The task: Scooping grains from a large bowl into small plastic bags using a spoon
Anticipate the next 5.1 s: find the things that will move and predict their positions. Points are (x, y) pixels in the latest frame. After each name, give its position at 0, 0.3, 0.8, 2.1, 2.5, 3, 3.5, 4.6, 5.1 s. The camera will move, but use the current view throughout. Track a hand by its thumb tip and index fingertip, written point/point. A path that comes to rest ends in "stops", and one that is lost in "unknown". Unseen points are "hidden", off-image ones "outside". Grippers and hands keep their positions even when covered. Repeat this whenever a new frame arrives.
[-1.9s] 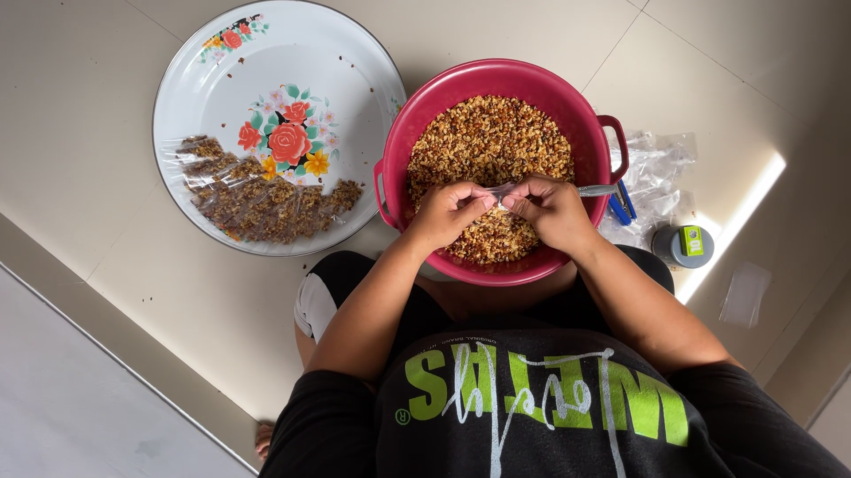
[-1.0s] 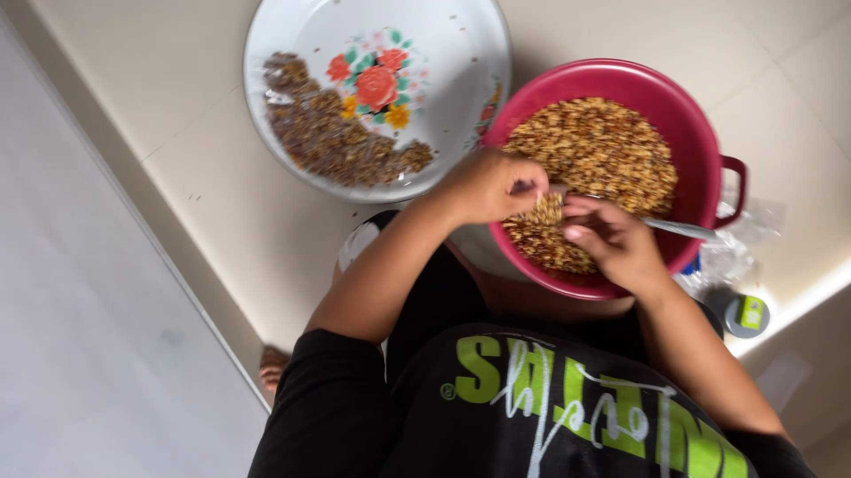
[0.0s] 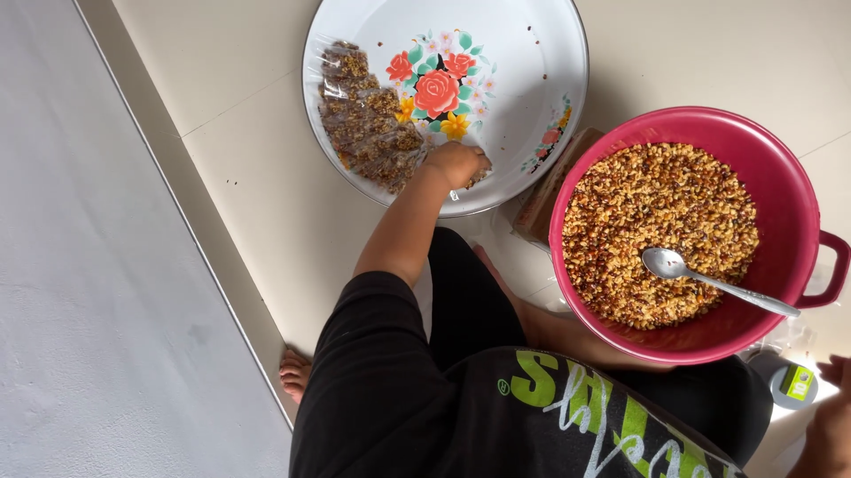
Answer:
small clear plastic bag: hidden hidden hidden hidden hidden outside (724, 274) (690, 300) (694, 282)
left hand: (461, 170)/(489, 167) (460, 192)/(481, 181) (498, 203)/(501, 189) (510, 221)/(514, 220) (512, 220)/(514, 221) (535, 199)/(539, 187) (703, 262)/(709, 255) (696, 267)/(702, 269) (714, 308)/(720, 291)
right hand: outside/(834, 358) (820, 336)/(815, 330) (757, 310)/(756, 310) (703, 287)/(718, 274) (701, 284)/(690, 280) outside (709, 289)/(727, 286) (712, 290)/(716, 285) (695, 295)/(700, 292)

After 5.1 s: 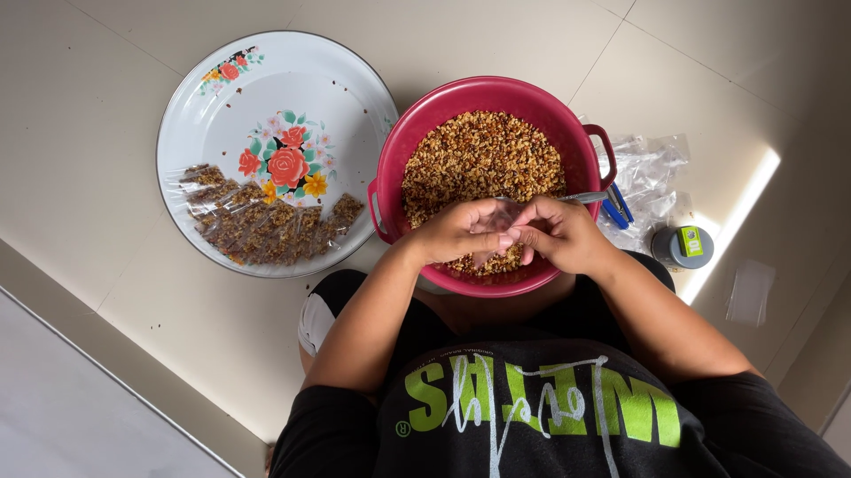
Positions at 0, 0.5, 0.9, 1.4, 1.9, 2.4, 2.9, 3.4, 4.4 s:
metal spoon: (572, 199) (572, 199) (572, 199) (539, 204) (576, 193) (586, 202) (599, 190) (595, 179) (555, 184)
small clear plastic bag: (500, 228) (489, 220) (489, 211) (475, 209) (483, 205) stops
left hand: (512, 242)/(522, 224) (500, 234)/(508, 184) (493, 233)/(494, 190) (487, 222)/(479, 184) (486, 222)/(479, 182) (487, 221)/(478, 181) (494, 228)/(484, 186) (496, 234)/(487, 188) (490, 231)/(489, 195)
right hand: (510, 237)/(513, 232) (507, 232)/(507, 222) (531, 208)/(530, 197) (584, 210)/(593, 182) (610, 186)/(627, 189) (614, 186)/(619, 187) (651, 165)/(657, 169) (643, 152)/(655, 156) (586, 178)/(597, 165)

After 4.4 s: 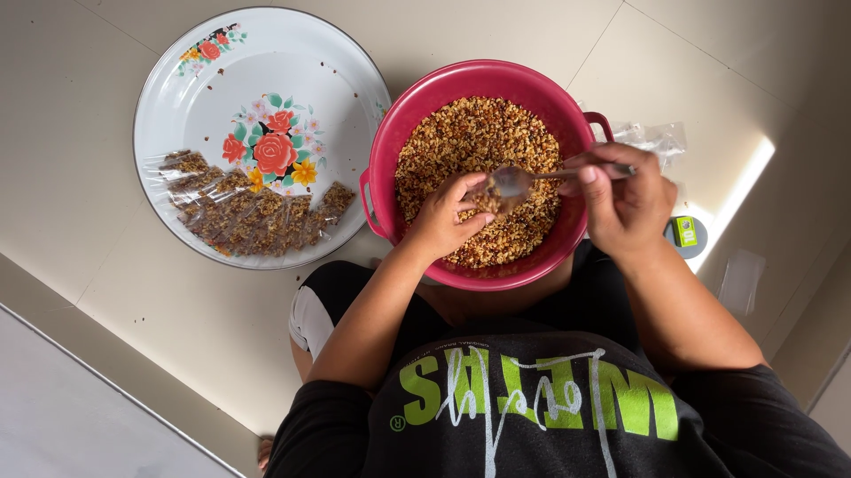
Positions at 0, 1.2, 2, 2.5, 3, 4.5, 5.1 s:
metal spoon: (561, 174) (583, 176) (596, 159) (562, 176) (570, 174) (602, 133) (566, 179)
right hand: (589, 167)/(601, 153) (627, 153)/(627, 152) (643, 133)/(649, 134) (593, 171)/(600, 164) (643, 191)/(636, 186) (648, 100)/(648, 108) (603, 184)/(603, 180)

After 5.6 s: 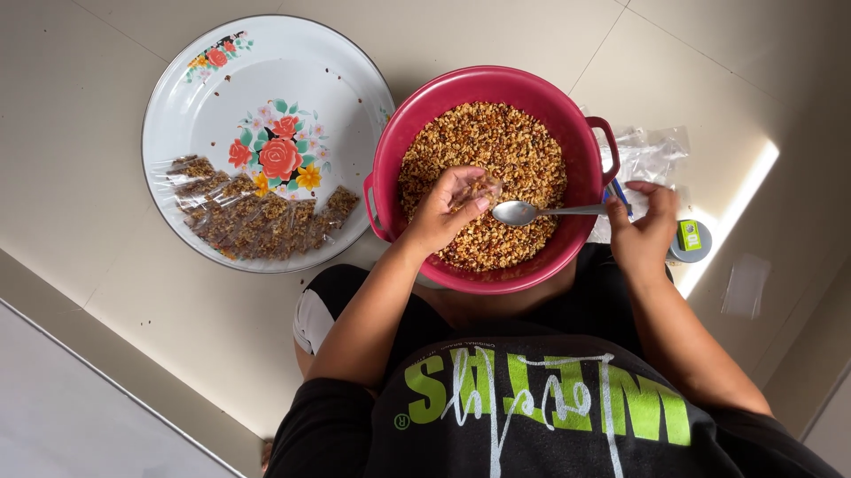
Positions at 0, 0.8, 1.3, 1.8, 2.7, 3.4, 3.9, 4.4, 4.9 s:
small clear plastic bag: (476, 194) (483, 205) (486, 204) (489, 208) (494, 211) (491, 213) (493, 210) (425, 209) (326, 172)
left hand: (486, 202)/(484, 176) (480, 201)/(476, 196) (479, 198)/(477, 199) (478, 200)/(477, 199) (485, 206)/(488, 202) (483, 204)/(485, 200) (486, 205)/(485, 200) (394, 196)/(406, 191) (307, 189)/(317, 170)
right hand: (614, 198)/(632, 188) (489, 197)/(488, 190) (493, 201)/(492, 206) (479, 221)/(493, 219) (494, 203)/(498, 205) (484, 222)/(488, 210) (486, 227)/(487, 215) (532, 231)/(521, 214) (657, 208)/(645, 203)

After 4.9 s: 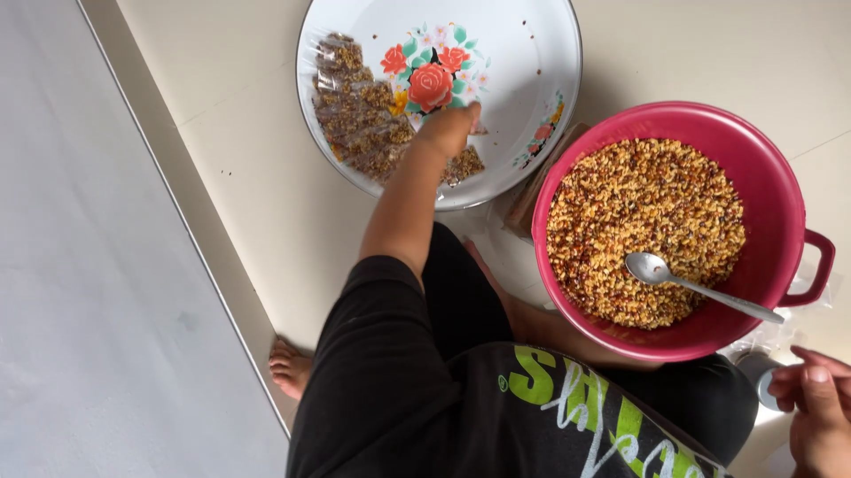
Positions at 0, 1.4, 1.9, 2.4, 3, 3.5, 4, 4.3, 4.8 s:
small clear plastic bag: (473, 133) (440, 173) stops
small clear plastic bag: hidden hidden hidden (797, 332) (658, 303) (634, 305) (633, 306) (628, 303) (644, 309)
left hand: (452, 141)/(472, 128) (458, 252)/(472, 230) (475, 282)/(485, 268) (472, 256)/(481, 245) (673, 294)/(692, 274) (654, 280)/(660, 276) (664, 276)/(659, 280) (658, 269)/(659, 284) (659, 320)/(678, 302)
right hand: (816, 366)/(798, 350) (758, 314)/(762, 306) (723, 324)/(724, 318) (843, 342)/(837, 339) (684, 297)/(698, 281) (652, 294)/(668, 276) (675, 288)/(670, 289) (682, 298)/(664, 299) (667, 318)/(661, 298)

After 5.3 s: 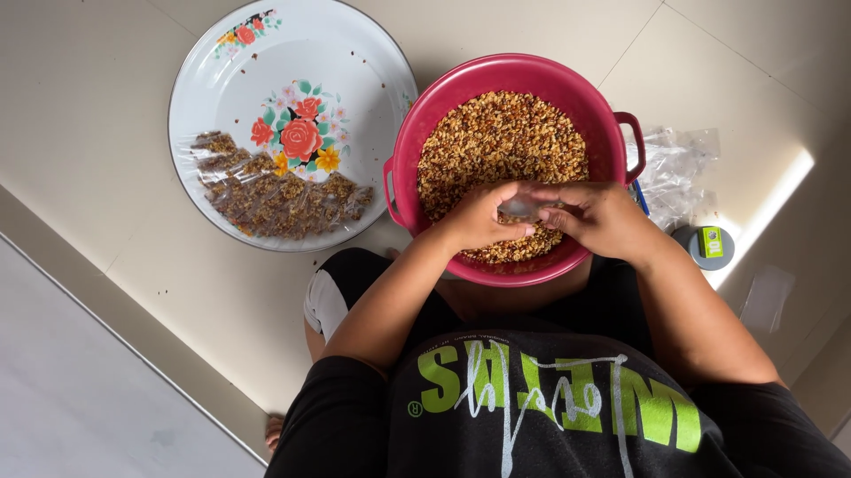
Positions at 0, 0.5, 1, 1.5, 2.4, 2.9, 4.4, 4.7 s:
metal spoon: (612, 195) (612, 195) (573, 204) (586, 191) (603, 180) (659, 153) (631, 123) (568, 159)
small clear plastic bag: (519, 207) (514, 179) (500, 170) (503, 171) (503, 172) (510, 177) (503, 153) (498, 153)
left hand: (536, 234)/(539, 197) (519, 209)/(519, 153) (509, 195)/(504, 142) (510, 195)/(506, 143) (513, 195)/(507, 144) (516, 201)/(512, 153) (504, 183)/(503, 154) (501, 179)/(497, 151)
right hand: (540, 214)/(528, 193) (582, 196)/(586, 173) (613, 214)/(626, 199) (603, 184)/(600, 177) (649, 168)/(641, 165) (731, 137)/(721, 142) (707, 112)/(694, 111) (618, 144)/(610, 144)

